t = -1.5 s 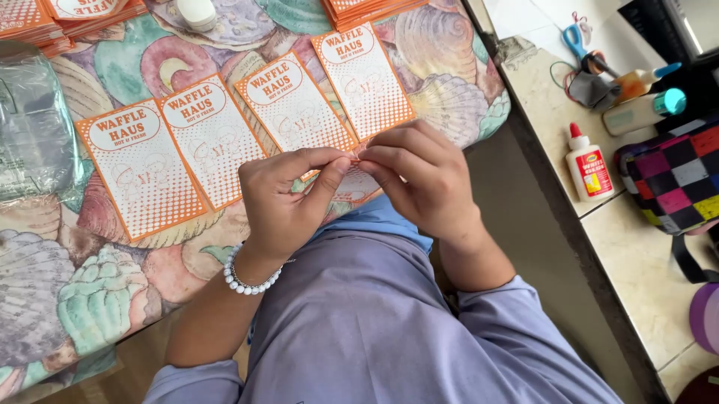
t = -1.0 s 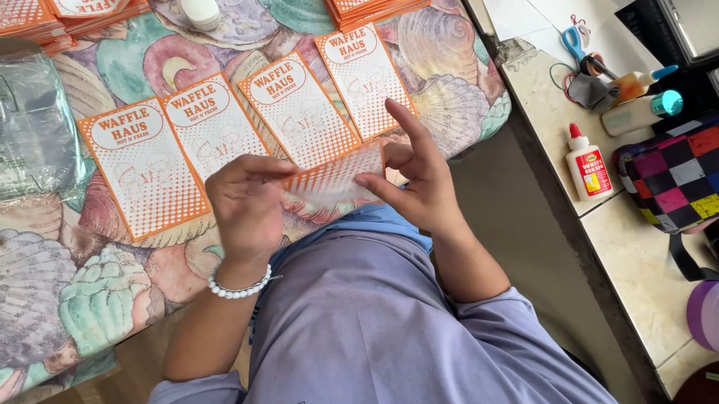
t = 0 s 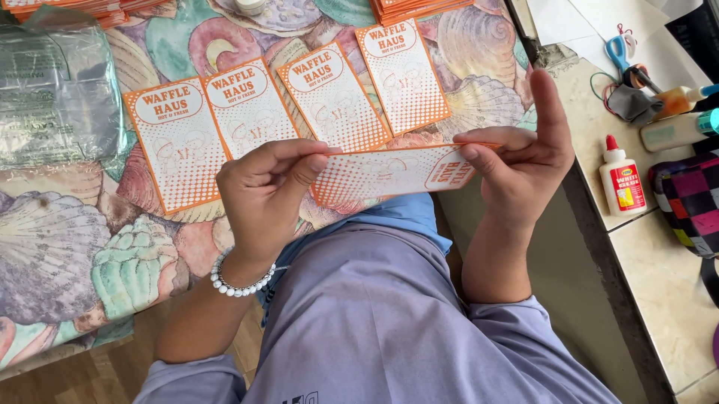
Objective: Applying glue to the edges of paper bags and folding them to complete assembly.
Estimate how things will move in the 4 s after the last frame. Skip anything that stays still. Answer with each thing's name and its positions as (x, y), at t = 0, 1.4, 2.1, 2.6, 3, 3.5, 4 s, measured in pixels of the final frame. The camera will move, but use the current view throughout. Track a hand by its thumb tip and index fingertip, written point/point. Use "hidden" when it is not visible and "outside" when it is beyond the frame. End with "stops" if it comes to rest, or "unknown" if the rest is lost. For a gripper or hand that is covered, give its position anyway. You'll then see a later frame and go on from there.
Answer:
orange and white Waffle Haus paper bag: (393, 174) (412, 182) (416, 180) (431, 178) (506, 130) (481, 97) (468, 67)
orange and white Waffle Haus paper bag: (403, 76) (403, 76) (403, 76) (403, 76) (403, 76) (403, 76) (402, 59)
left hand: (325, 155)/(321, 148) (387, 212)/(391, 172) (377, 216)/(384, 173) (410, 219)/(408, 179) (418, 146)/(423, 118) (406, 129)/(409, 134) (408, 111)/(407, 122)
right hand: (465, 147)/(544, 80) (440, 148)/(439, 139) (458, 158)/(448, 134) (425, 229)/(418, 208) (519, 148)/(541, 127) (502, 111)/(508, 88) (430, 119)/(448, 75)

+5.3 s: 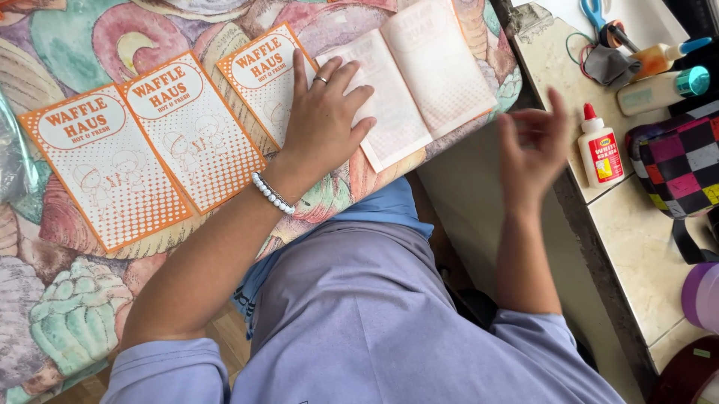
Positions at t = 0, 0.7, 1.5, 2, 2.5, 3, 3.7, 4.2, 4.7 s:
white glue bottle with red tip: (600, 151) (604, 148) (469, 155) (427, 158) (452, 147) (462, 143) (478, 136) (482, 140) (479, 144)
left hand: (372, 120)/(369, 94) (367, 128)/(401, 107) (384, 153)/(403, 122) (380, 165)/(401, 123) stops
right hand: (504, 114)/(549, 91) (598, 162)/(617, 148) (447, 160)/(478, 146) (397, 172)/(415, 161) (422, 145)/(434, 151) (432, 139)/(445, 143) (450, 130)/(468, 131) (455, 135)/(479, 129) (453, 136)/(467, 135)

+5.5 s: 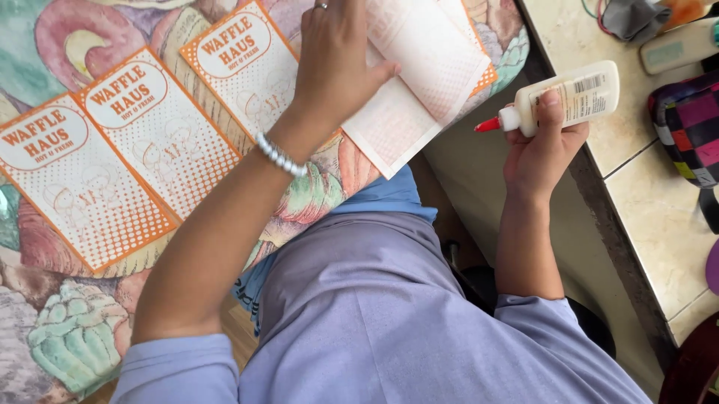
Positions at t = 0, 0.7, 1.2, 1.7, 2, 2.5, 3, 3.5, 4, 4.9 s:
orange and white Waffle Haus paper bag: (410, 90) (361, 116) (351, 102) (352, 95) stops
white glue bottle with red tip: (564, 99) (581, 88) (397, 156) (376, 159) (384, 147) (384, 143) (407, 129) (383, 149) (398, 136) (386, 141)
left hand: (398, 70)/outside (310, 111)/(328, 105) (324, 163)/(318, 100) (324, 162)/(319, 100) (331, 164)/(320, 102) (330, 167)/(320, 101) (326, 167)/(318, 102) (327, 167)/(318, 101) (325, 168)/(318, 101) (335, 166)/(321, 98)
right hand: (551, 94)/(547, 101) (542, 80)/(553, 73) (371, 162)/(396, 139) (360, 158)/(384, 140) (379, 130)/(400, 118) (374, 136)/(402, 122) (392, 120)/(413, 101) (367, 145)/(389, 124) (383, 132)/(403, 117) (388, 132)/(399, 130)

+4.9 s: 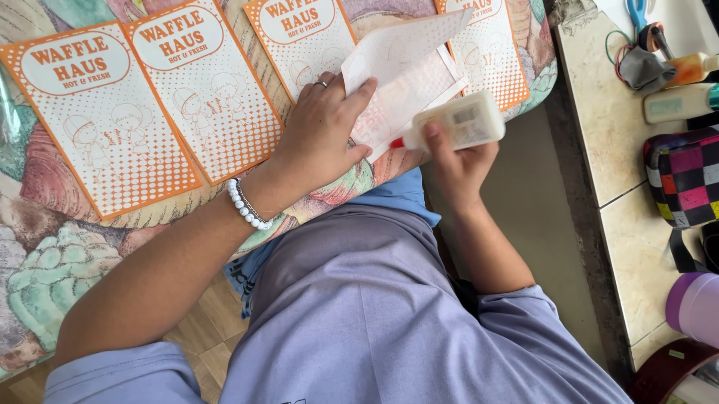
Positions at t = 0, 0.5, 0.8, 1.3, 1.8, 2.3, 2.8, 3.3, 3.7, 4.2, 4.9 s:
orange and white Waffle Haus paper bag: (404, 84) (405, 85) (404, 85) (402, 82) (403, 81) (402, 121) (430, 135) (409, 128) (418, 138) (436, 150) (431, 144)
white glue bottle with red tip: (458, 125) (475, 115) (527, 74) (537, 69) (546, 64) (661, 116) (616, 120) (623, 127) stops
left hand: (370, 151)/(373, 80) (369, 151)/(375, 80) (369, 150)/(374, 79) (367, 151)/(373, 78) (367, 151)/(373, 78) (351, 165)/(377, 132) (393, 210)/(360, 171) (411, 119)/(431, 57) (436, 109)/(443, 82) (429, 116)/(424, 101) (398, 104)/(402, 100)
right hand: (433, 125)/(441, 126) (448, 112)/(459, 109) (503, 67)/(511, 64) (514, 60)/(524, 58) (524, 53)/(534, 54) (647, 104)/(714, 104) (626, 102)/(641, 135) (646, 128)/(668, 142) (594, 123)/(697, 103) (457, 120)/(542, 45) (481, 114)/(558, 57)

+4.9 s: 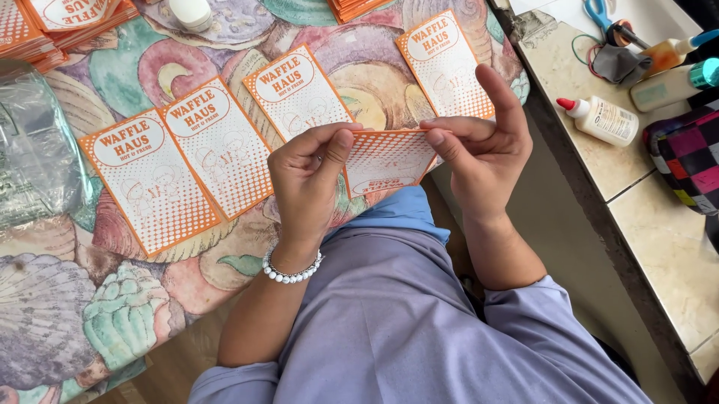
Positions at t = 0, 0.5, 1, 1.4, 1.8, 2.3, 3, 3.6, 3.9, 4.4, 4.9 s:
orange and white Waffle Haus paper bag: (388, 160) (396, 166) (390, 170) (396, 170) (400, 176) (396, 179) (365, 189) (372, 177) (394, 181) (455, 71) (447, 70)
left hand: (349, 133)/(356, 129) (385, 143)/(380, 144) (324, 142)/(313, 133) (320, 150)/(309, 145) (321, 155)/(312, 150) (316, 165)/(303, 151) (350, 229)/(354, 188) (356, 227)/(345, 183) (369, 215)/(364, 183) (429, 115)/(397, 78) (445, 82)/(403, 52)
right hand: (431, 130)/(485, 72) (400, 165)/(446, 84) (432, 149)/(471, 86) (461, 129)/(513, 83) (462, 133)/(514, 88) (433, 114)/(445, 87) (379, 189)/(367, 147) (453, 164)/(468, 128) (416, 213)/(412, 198) (492, 72)/(487, 30) (466, 69)/(476, 32)

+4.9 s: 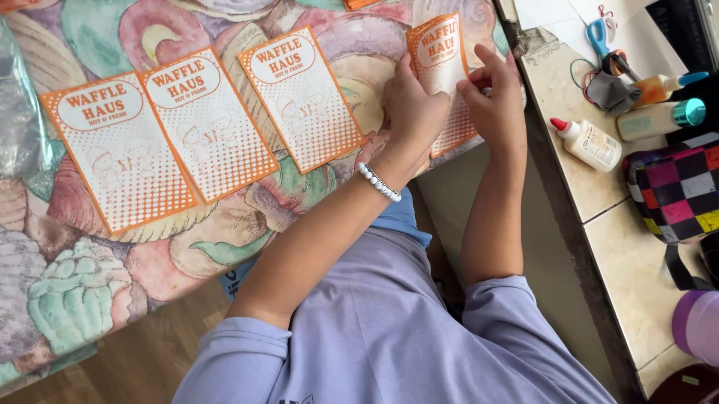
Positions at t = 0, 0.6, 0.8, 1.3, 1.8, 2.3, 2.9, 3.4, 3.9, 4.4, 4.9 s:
orange and white Waffle Haus paper bag: (447, 81) (490, 49) (496, 49) (474, 49) (457, 59) stops
orange and white Waffle Haus paper bag: (301, 100) (301, 100) (301, 100) (301, 100) (301, 100) (314, 85) (349, 107) (359, 92) stops
white glue bottle with red tip: (591, 145) (591, 145) (591, 145) (591, 145) (591, 145) (591, 145) (591, 145) (591, 145) (591, 145) (588, 135) (599, 108)
left hand: (443, 91)/(405, 55) (445, 69)/(449, 16) (442, 79)/(456, 32) (407, 111)/(416, 63) (314, 160)/(322, 162) (343, 138)/(336, 140) (330, 119)/(318, 41) (319, 133)/(335, 96) (314, 133)/(337, 114) (312, 140)/(346, 121) (328, 139)/(340, 112)
right hand: (465, 81)/(479, 45) (492, 64)/(549, 24) (484, 68)/(525, 26) (490, 61)/outside (422, 90)/(458, 33) (361, 135)/(361, 102) (388, 117)/(407, 79) (426, 124)/(472, 77) (575, 170)/(627, 138) (589, 149)/(597, 126) (626, 112)/(617, 92)

